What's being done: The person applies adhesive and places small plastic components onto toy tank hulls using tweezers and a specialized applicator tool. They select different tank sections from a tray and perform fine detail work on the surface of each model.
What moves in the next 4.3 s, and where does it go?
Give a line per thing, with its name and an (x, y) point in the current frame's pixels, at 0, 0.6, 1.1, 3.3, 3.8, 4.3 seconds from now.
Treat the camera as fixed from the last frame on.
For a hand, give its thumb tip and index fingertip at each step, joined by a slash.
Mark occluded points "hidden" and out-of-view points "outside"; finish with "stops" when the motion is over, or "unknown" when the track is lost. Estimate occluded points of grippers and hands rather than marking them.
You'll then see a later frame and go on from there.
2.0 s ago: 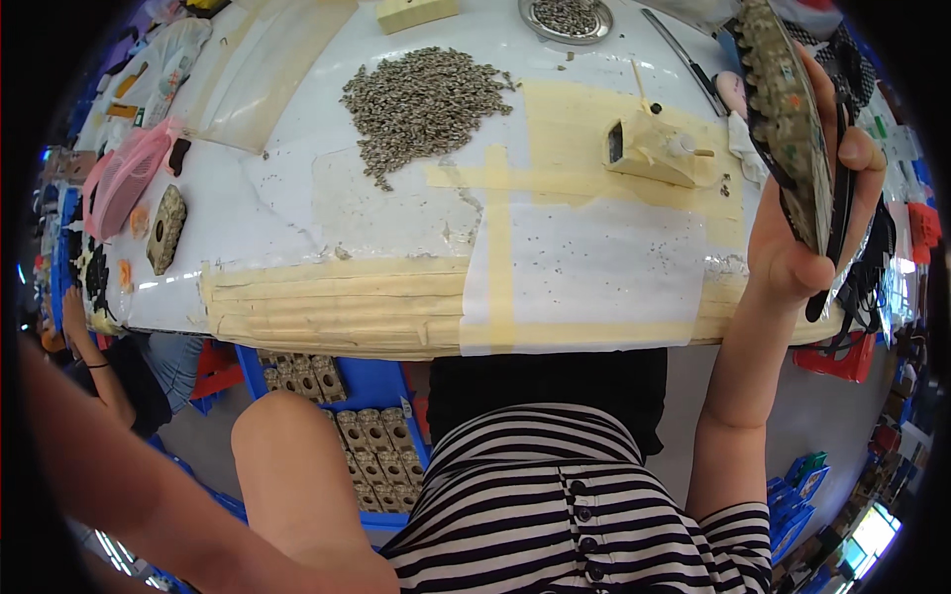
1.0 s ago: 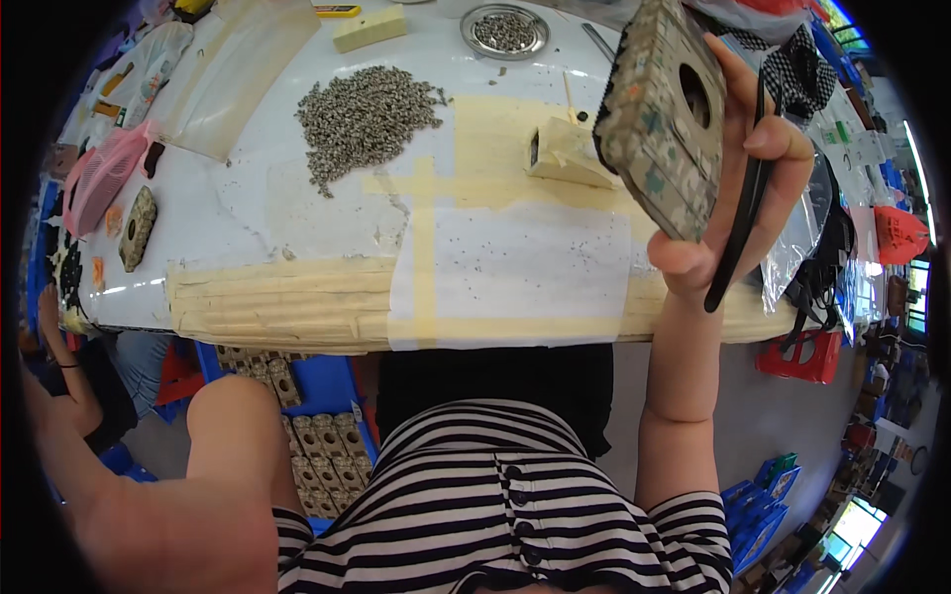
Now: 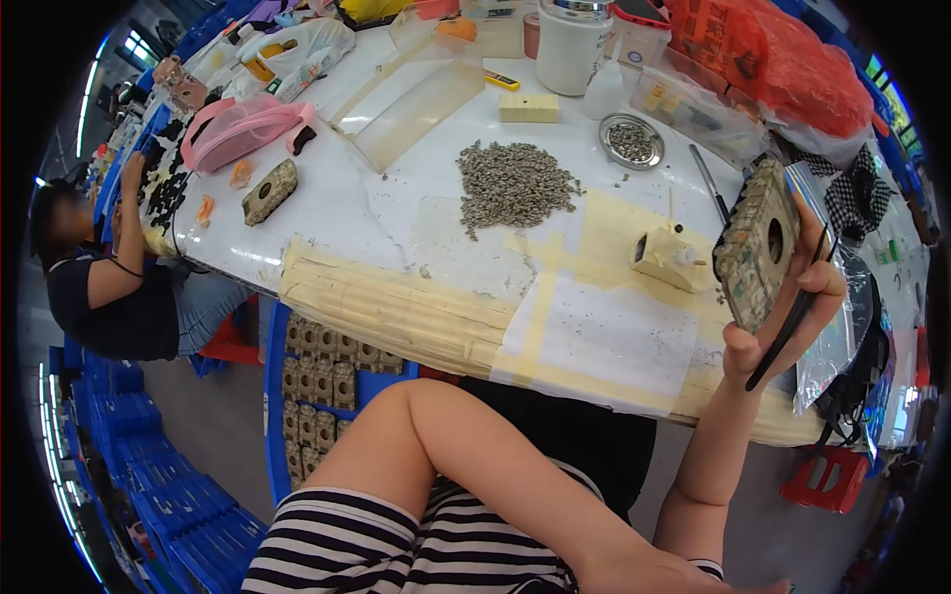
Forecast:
camouflage toy tank hull: (755, 247) (764, 248) (760, 265) (718, 250) (698, 248) (662, 243)
black tweezers: (794, 312) (804, 314) (805, 324) (778, 309) (762, 304) (741, 293)
left hand: (770, 593)/outside (574, 206)/(570, 132) (446, 348)/(481, 194) unknown
right hand: (719, 336)/(811, 267) (717, 338)/(813, 276) (695, 354)/(811, 296) (651, 337)/(788, 277) (640, 329)/(766, 275) (653, 320)/(732, 264)

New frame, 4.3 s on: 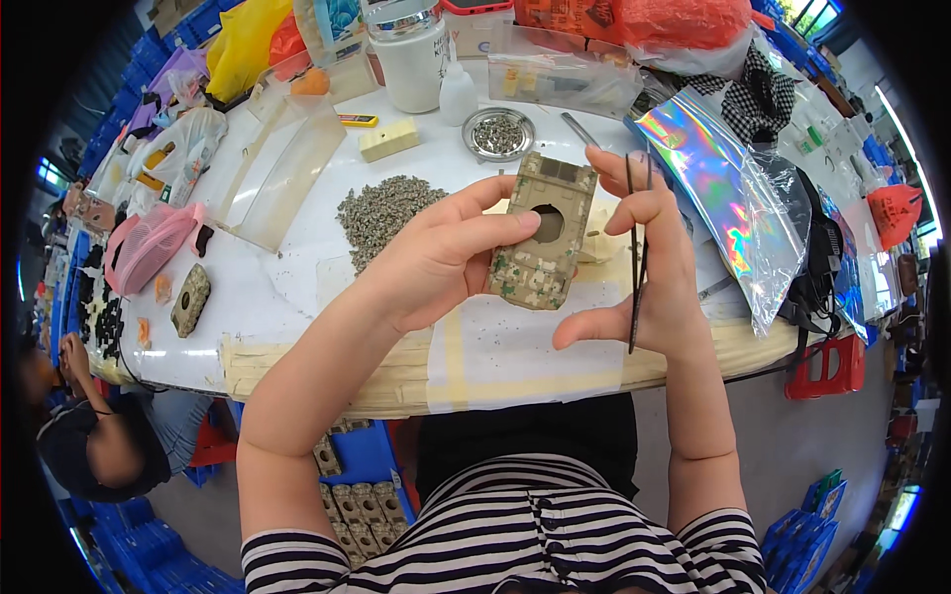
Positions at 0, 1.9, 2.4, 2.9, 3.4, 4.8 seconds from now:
camouflage toy tank hull: (541, 232) (511, 249) (508, 246) (485, 217) (489, 218) (477, 229)
black tweezers: (639, 252) hidden (671, 257) (656, 283) (604, 344) (593, 315)
thin glue applicator needle: hidden hidden (610, 226) (589, 233) stops
left hand: (528, 209)/(549, 187) (496, 220)/(521, 206) (493, 218)/(516, 208) (462, 193)/(490, 186) (465, 191)/(495, 185) (460, 207)/(493, 188)

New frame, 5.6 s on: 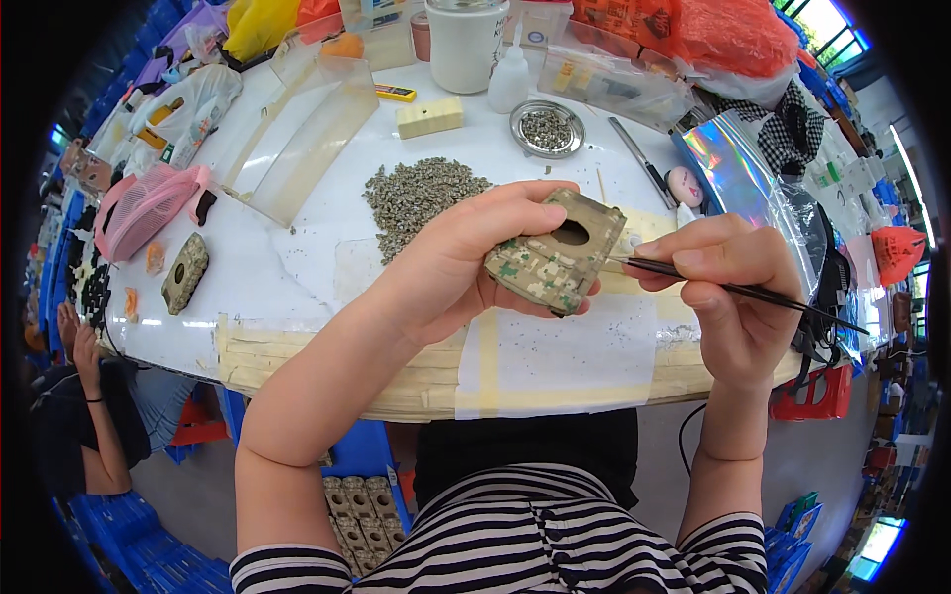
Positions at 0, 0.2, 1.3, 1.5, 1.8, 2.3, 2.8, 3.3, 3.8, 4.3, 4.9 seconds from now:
camouflage toy tank hull: (557, 251) (555, 253) (553, 261) (553, 262) (552, 261) (551, 261) (555, 241) (545, 231) (552, 230) (555, 238) (558, 242)
black tweezers: (740, 290) (739, 292) (723, 306) (723, 305) (721, 304) (724, 296) (729, 331) (732, 359) (733, 381) (693, 282) (727, 307)
thin glue applicator needle: (644, 247) (644, 247) (644, 247) (644, 247) (644, 247) (644, 247) (644, 247) (644, 247) (644, 247) (650, 247) (664, 265)
left hand: (551, 205)/(577, 194) (552, 205)/(584, 206) (554, 211)/(593, 229) (555, 209)/(589, 236) (554, 212)/(588, 239) (553, 210)/(591, 231) (545, 198)/(580, 228) (528, 189)/(565, 209) (545, 211)/(534, 160) (545, 210)/(546, 183) (558, 213)/(536, 178)
right hand: (665, 294)/(676, 263) (645, 307)/(658, 271) (617, 343)/(637, 287) (620, 343)/(637, 283) (621, 341)/(638, 285) (638, 342)/(643, 271) (730, 561)/(728, 552) outside (839, 413)/(715, 395) (656, 248)/(668, 234) (674, 266)/(686, 253)

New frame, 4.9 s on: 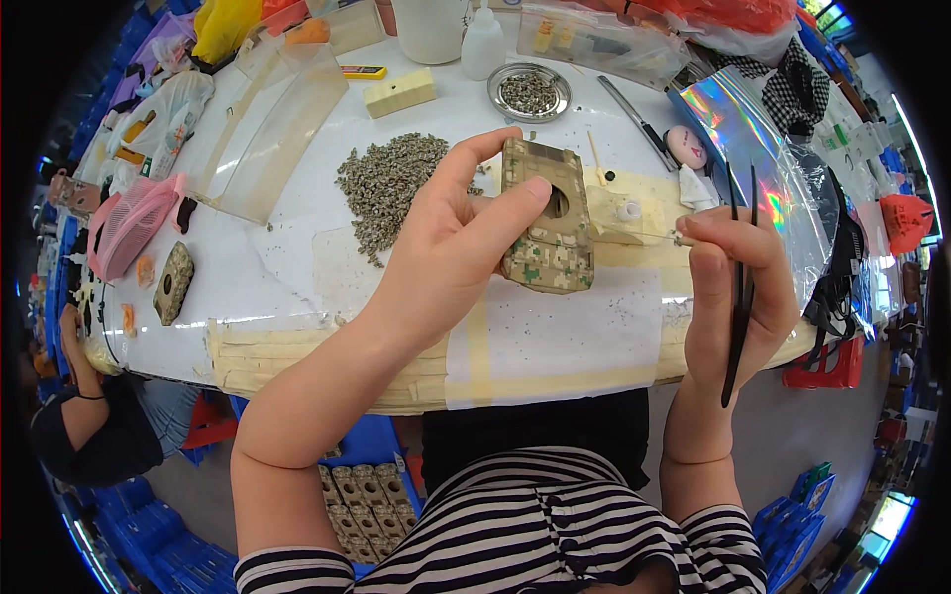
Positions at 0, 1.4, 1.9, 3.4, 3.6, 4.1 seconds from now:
camouflage toy tank hull: (545, 215) (553, 224) (553, 223) (550, 213) (543, 199) (232, 374)
black tweezers: (740, 285) (693, 278) (700, 278) (688, 249) (701, 258) (723, 254)
thin glue applicator needle: (666, 238) (616, 250) (623, 251) (646, 209) stops
left hand: (540, 183)/(518, 146) (551, 198)/(527, 148) (550, 199)/(524, 147) (547, 195)/(517, 142) (542, 181)/(513, 136) (202, 398)/(193, 308)
right hand: (677, 238)/(691, 222) (639, 236)/(643, 241) (663, 232)/(654, 234) (653, 201)/(670, 200) (671, 198)/(678, 188) (700, 189)/(689, 185)

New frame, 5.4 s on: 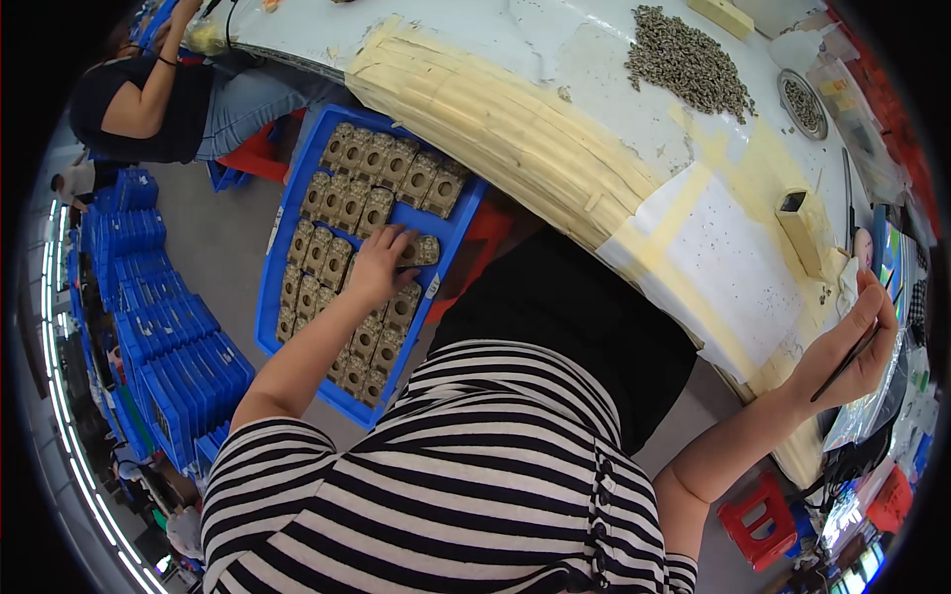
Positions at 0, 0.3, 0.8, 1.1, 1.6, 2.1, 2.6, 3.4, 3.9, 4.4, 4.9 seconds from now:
black tweezers: (850, 356) (849, 352) (852, 343) (851, 336) (848, 329) (840, 337) (839, 352) (823, 351) (833, 360) outside hidden
bunch of camouflage tank hulls: (318, 252) (318, 252) (311, 246) (320, 254) (308, 247) (377, 40) outside stops
bunch of camouflage tank hulls: (386, 304) (386, 304) (386, 304) (386, 304) (386, 304) (386, 304) (386, 304) (383, 287) (288, 201) (309, 47) outside
left hand: (412, 267)/(409, 232) (420, 249)/(398, 220) (345, 235)/(326, 231) (337, 267)/(315, 252) (318, 258)/(302, 255) (363, 62)/(340, 52) (379, 19)/(361, 8) (400, 308)/(379, 294) (296, 218)/(272, 221) (300, 137)/(267, 94) (278, 47)/(249, 16)
right hand: (874, 290)/(867, 279) (872, 285)/(864, 275) (874, 280)/(867, 271) (871, 273)/(865, 264) (867, 268)/(858, 261) (863, 276)/(854, 271) (867, 288)/(861, 282) (852, 280)/(847, 278) (854, 287)/(850, 272) outside unknown

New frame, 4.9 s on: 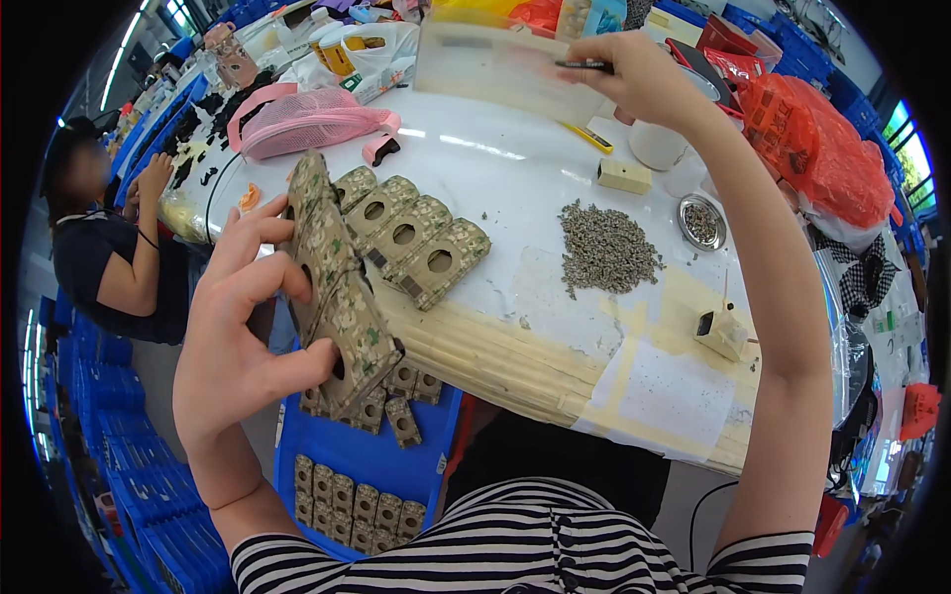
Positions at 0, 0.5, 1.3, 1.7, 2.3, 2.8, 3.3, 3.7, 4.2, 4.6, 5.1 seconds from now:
black tweezers: (588, 65) (567, 24) (821, 355) (846, 488) (764, 438) (733, 478) (780, 470) (780, 476) (791, 472) (805, 394) (771, 378)
bunch of camouflage tank hulls: (336, 290) (485, 131) (461, 144) (478, 136) (479, 144) stops
camouflage toy tank hull: (443, 264) (443, 264) (443, 264) (443, 264) (443, 264) (443, 264) (445, 257) (433, 253) (670, 241) (707, 231) (699, 273)
clear plastic box: (508, 67) (556, 30) (554, 45) (554, 45) (554, 45) hidden hidden hidden hidden hidden hidden
left hand: (325, 338)/(288, 302) (480, 147)/(450, 127) (473, 143)/(445, 128) (474, 163)/(461, 145) (624, 277)/(626, 248) (682, 462)/(685, 450) (465, 283)/(441, 265) (446, 283)/(428, 256) (683, 302)/(687, 207) (713, 220)/(717, 203) (700, 234)/(714, 248)
right hand: (573, 78)/(580, 69) (592, 24)/(598, 29) (791, 281)/(801, 275) (864, 538)/(845, 428) (809, 429)/(755, 425) (780, 477)/(706, 464) (809, 484)/(777, 458) (799, 473)/(779, 458) (803, 458)/(782, 437) (803, 353)/(798, 350) (750, 346)/(765, 334)

